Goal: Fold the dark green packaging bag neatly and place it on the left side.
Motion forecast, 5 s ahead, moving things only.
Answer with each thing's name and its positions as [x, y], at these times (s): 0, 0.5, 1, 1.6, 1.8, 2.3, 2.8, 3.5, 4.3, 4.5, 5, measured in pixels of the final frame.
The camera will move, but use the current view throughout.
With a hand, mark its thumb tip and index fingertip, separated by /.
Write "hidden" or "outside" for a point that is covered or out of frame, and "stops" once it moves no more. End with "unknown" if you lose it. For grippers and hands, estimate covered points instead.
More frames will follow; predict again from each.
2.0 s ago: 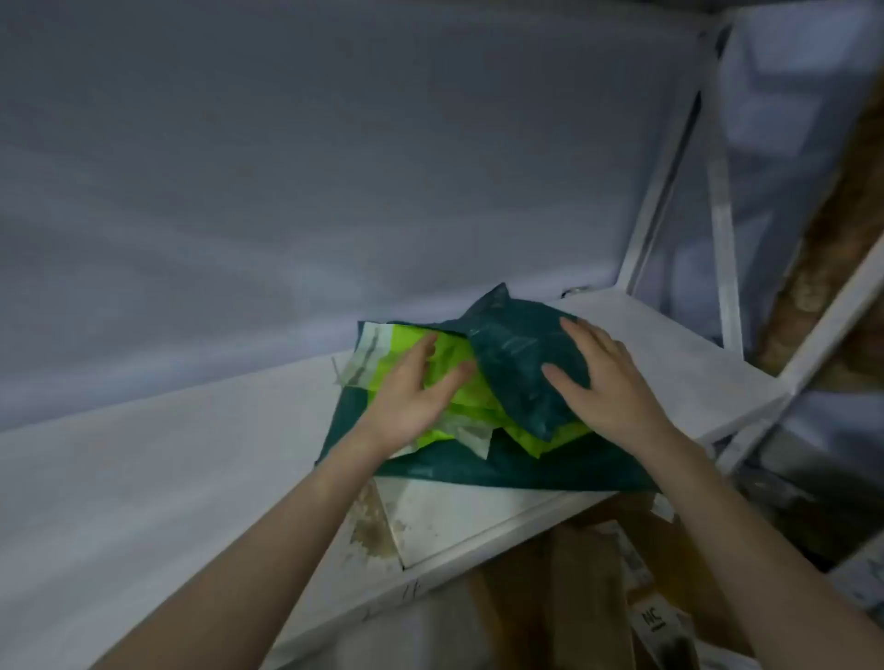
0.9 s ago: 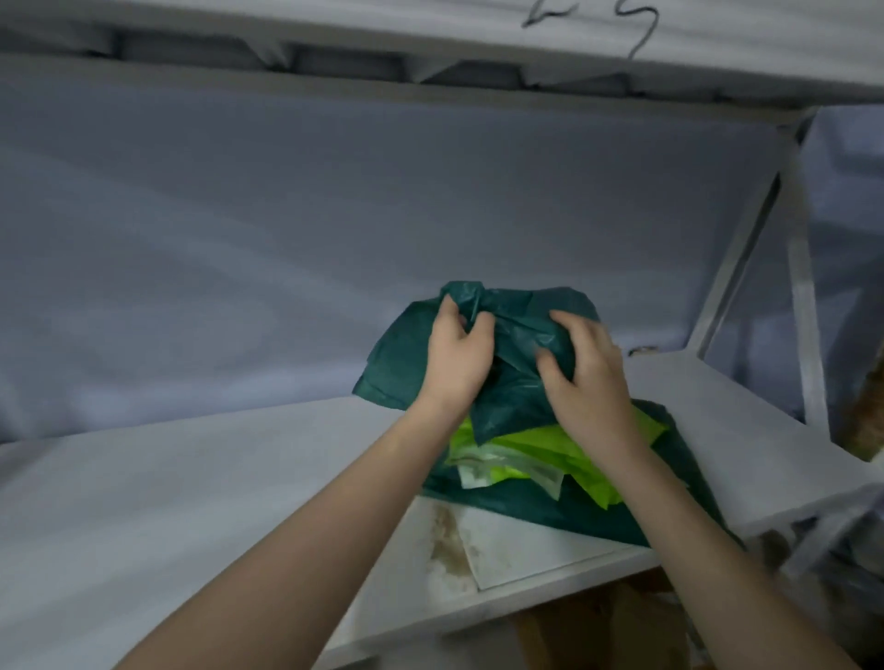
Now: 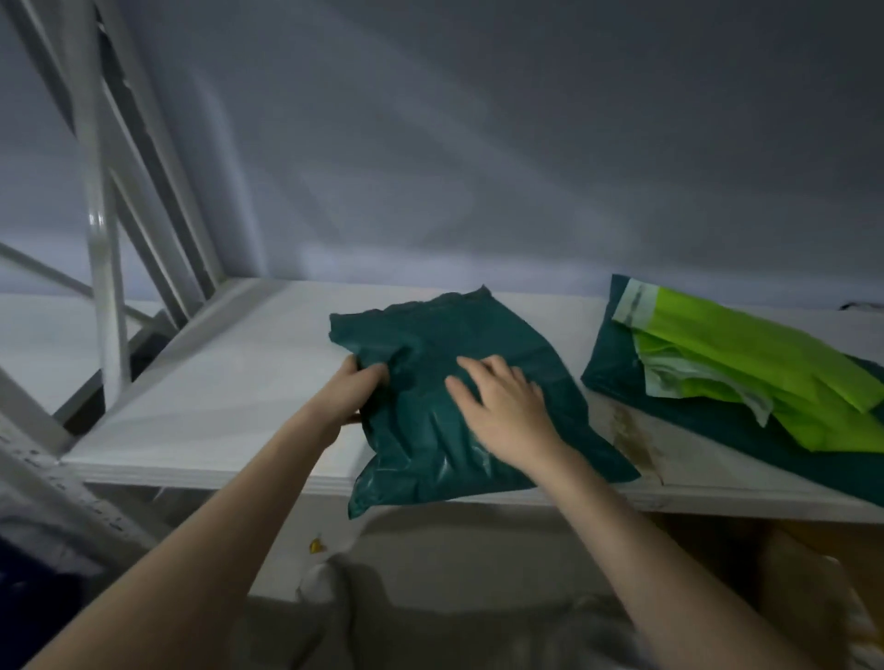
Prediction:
dark green packaging bag: [456, 394] [459, 395] [467, 402] [462, 373] [460, 379] [457, 376] [458, 379] [462, 384] [460, 374] [466, 370] [459, 379]
left hand: [386, 372]/[383, 357] [365, 329]/[362, 340] [374, 324]/[370, 310] [381, 319]/[373, 300] [382, 345]/[375, 315] [414, 329]/[414, 339] [361, 358]/[366, 356] [337, 395]/[344, 404] [340, 396]/[339, 418] [341, 381]/[338, 399] [354, 400]/[327, 420]
right hand: [449, 374]/[456, 354] [526, 334]/[532, 324] [556, 345]/[556, 327] [531, 324]/[539, 310] [522, 351]/[534, 328] [497, 327]/[499, 317] [523, 372]/[531, 346] [570, 395]/[571, 419] [579, 395]/[583, 419] [583, 398]/[583, 417] [582, 409]/[588, 436]

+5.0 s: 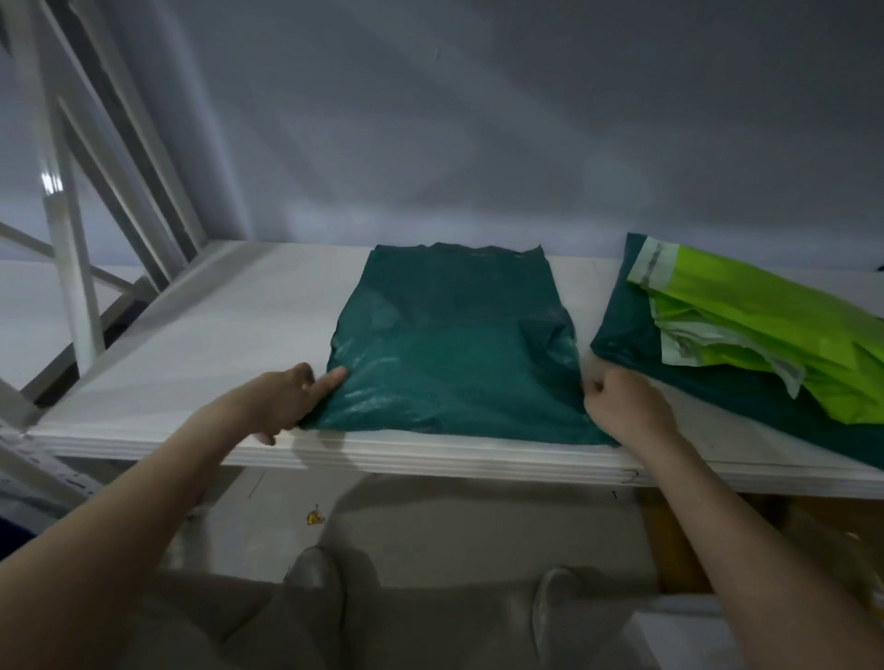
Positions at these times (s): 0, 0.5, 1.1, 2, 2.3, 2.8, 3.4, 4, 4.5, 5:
dark green packaging bag: [456, 345] [454, 348] [455, 362] [463, 315] [465, 321] [465, 344] [462, 341] [463, 344] [457, 346] [456, 355]
left hand: [340, 369]/[313, 390] [369, 281]/[364, 273] [357, 279]/[346, 269] [339, 236]/[360, 247] [369, 282]/[377, 274] [354, 285]/[358, 273] [349, 275]/[350, 262] [350, 332]/[353, 306] [327, 320]/[327, 304] [353, 279]/[351, 306]
right hand: [592, 378]/[598, 407] [546, 276]/[544, 264] [537, 295]/[549, 275] [579, 252]/[566, 264] [562, 284]/[555, 298] [562, 292]/[558, 291] [586, 301]/[592, 279] [569, 343]/[584, 325] [590, 334]/[582, 339] [562, 285]/[563, 307]

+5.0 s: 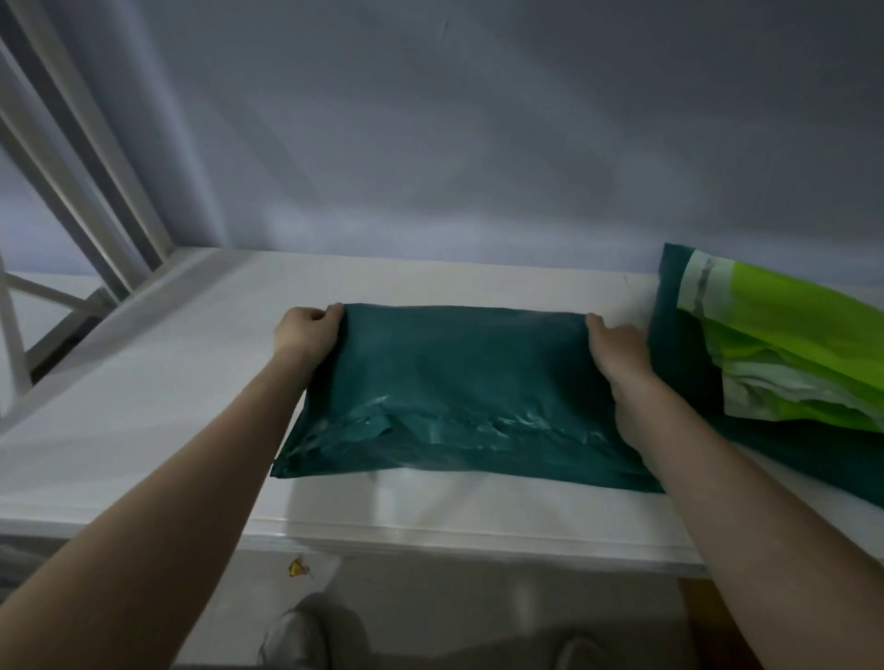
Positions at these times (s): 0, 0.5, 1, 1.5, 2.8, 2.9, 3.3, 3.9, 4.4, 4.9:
dark green packaging bag: [464, 391] [472, 389] [450, 388] [473, 368] [465, 345] [464, 344] [469, 337] [459, 330] [456, 322] [446, 320]
left hand: [339, 300]/[338, 333] [348, 295]/[324, 307] [358, 350]/[363, 330] [341, 517]/[362, 434] [411, 453]/[406, 378] [428, 442]/[424, 371] [437, 421]/[446, 345] [437, 414]/[430, 353] [501, 403]/[504, 353] [503, 402]/[485, 365]
right hand: [595, 311]/[595, 336] [616, 319]/[606, 343] [442, 364]/[436, 336] [403, 538]/[384, 473] [486, 479]/[469, 397] [480, 467]/[463, 386] [490, 434]/[470, 365] [549, 418]/[546, 351] [532, 417]/[528, 344] [545, 405]/[563, 354]

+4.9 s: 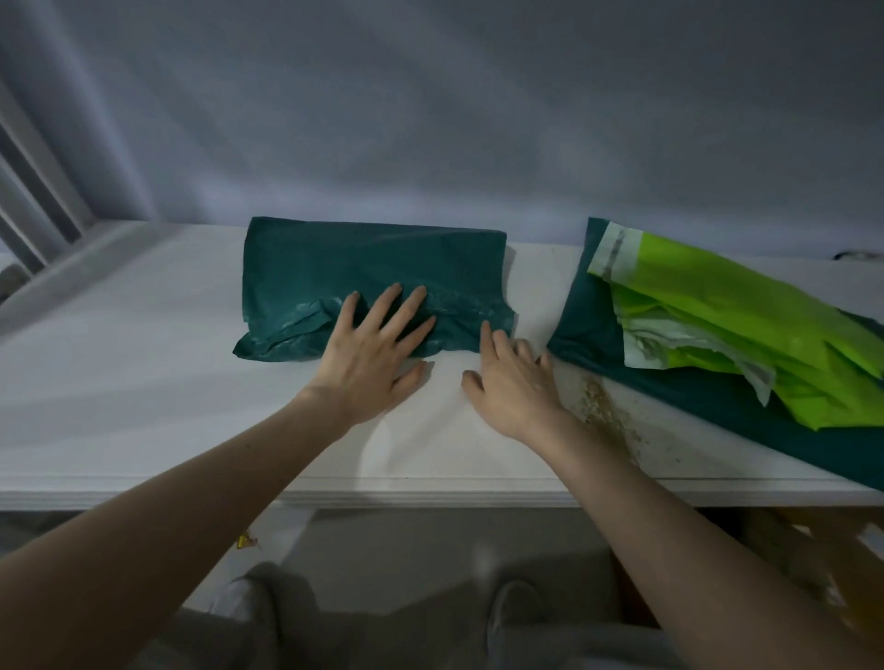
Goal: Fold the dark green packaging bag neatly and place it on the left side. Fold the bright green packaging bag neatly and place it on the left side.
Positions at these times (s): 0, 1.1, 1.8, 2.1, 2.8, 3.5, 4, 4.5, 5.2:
dark green packaging bag: [376, 287] [386, 273] [397, 307] [398, 316] [160, 327] [72, 313] [88, 303] stops
bright green packaging bag: [725, 304] [725, 304] [725, 304] [725, 304] [725, 304] [725, 304] [725, 304] [725, 304] [754, 296]
left hand: [425, 360]/[412, 328] [410, 320]/[397, 290] [340, 267]/[305, 275] [339, 295]/[305, 264] [47, 296]/[78, 269] [76, 271]/[72, 235] [209, 218]/[201, 174] [495, 219]/[489, 193] [682, 289]/[654, 275]
right hand: [467, 363]/[485, 316] [474, 279]/[486, 252] [439, 302]/[452, 301] [427, 261]/[456, 282] [165, 291]/[211, 256] [70, 284]/[139, 241] [263, 234]/[293, 188] [592, 227]/[612, 188] [724, 323]/[735, 294]

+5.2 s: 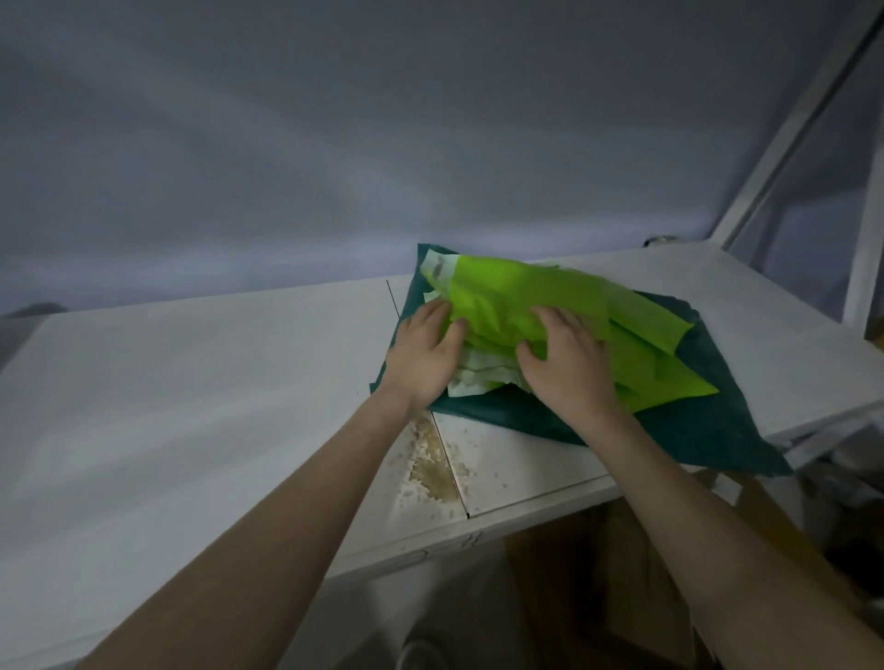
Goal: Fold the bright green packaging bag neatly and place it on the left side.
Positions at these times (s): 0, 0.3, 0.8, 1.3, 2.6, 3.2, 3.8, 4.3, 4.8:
bright green packaging bag: [539, 307] [514, 272] [304, 275] [100, 396] [189, 476] [198, 473] [175, 467] [171, 428] [184, 456]
left hand: [470, 314]/[458, 300] [473, 256]/[465, 218] [263, 250]/[220, 128] [32, 349]/[40, 313] [148, 404]/[180, 373] [131, 414]/[106, 371] [120, 447]/[106, 439] [96, 410]/[108, 410] [125, 421]/[139, 413]
right hand: [523, 337]/[531, 305] [540, 294]/[546, 261] [381, 275]/[432, 229] [231, 361]/[234, 378] [229, 395]/[229, 357] [252, 391]/[272, 341] [273, 441]/[279, 430] [282, 401]/[267, 405] [294, 360]/[269, 380]

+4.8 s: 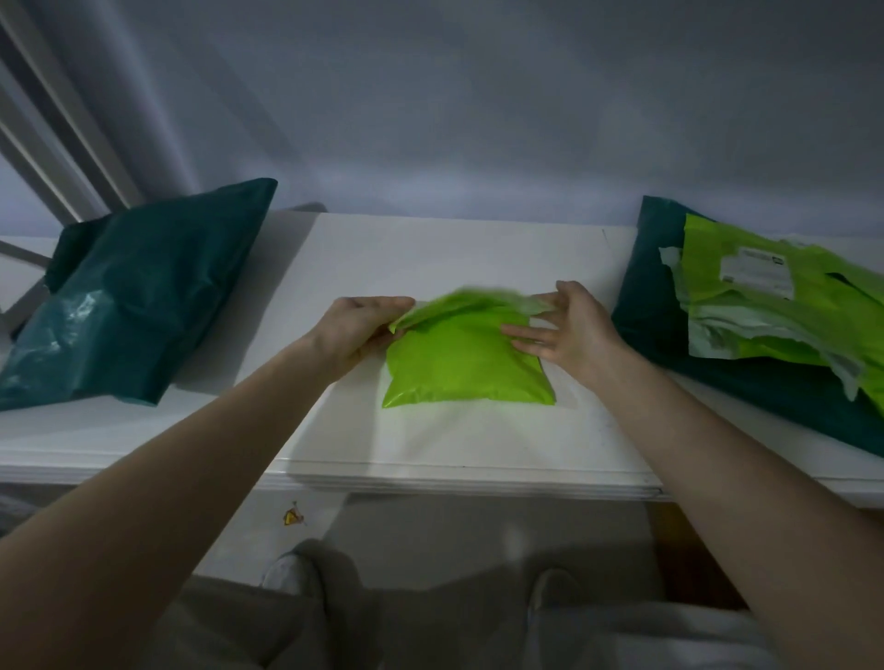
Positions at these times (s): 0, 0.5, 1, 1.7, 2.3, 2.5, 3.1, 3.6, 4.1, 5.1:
bright green packaging bag: [467, 348] [468, 352] [461, 358] [458, 360] [463, 351] [463, 355] [478, 332] [488, 329] stops
left hand: [410, 309]/[421, 305] [412, 323]/[412, 292] [412, 322]/[420, 310] [401, 335]/[413, 316] [441, 354]/[447, 307] [434, 374]/[428, 345] [467, 321]/[455, 281] [392, 373]/[415, 325] [440, 392]/[446, 331] [511, 382]/[500, 349]
right hand: [547, 288]/[527, 301] [512, 311]/[520, 312] [502, 342]/[509, 322] [495, 364]/[498, 348] [441, 339]/[448, 303] [444, 351]/[447, 309] [473, 320]/[477, 283] [445, 380]/[453, 355] [450, 379]/[460, 337] [514, 384]/[519, 341]

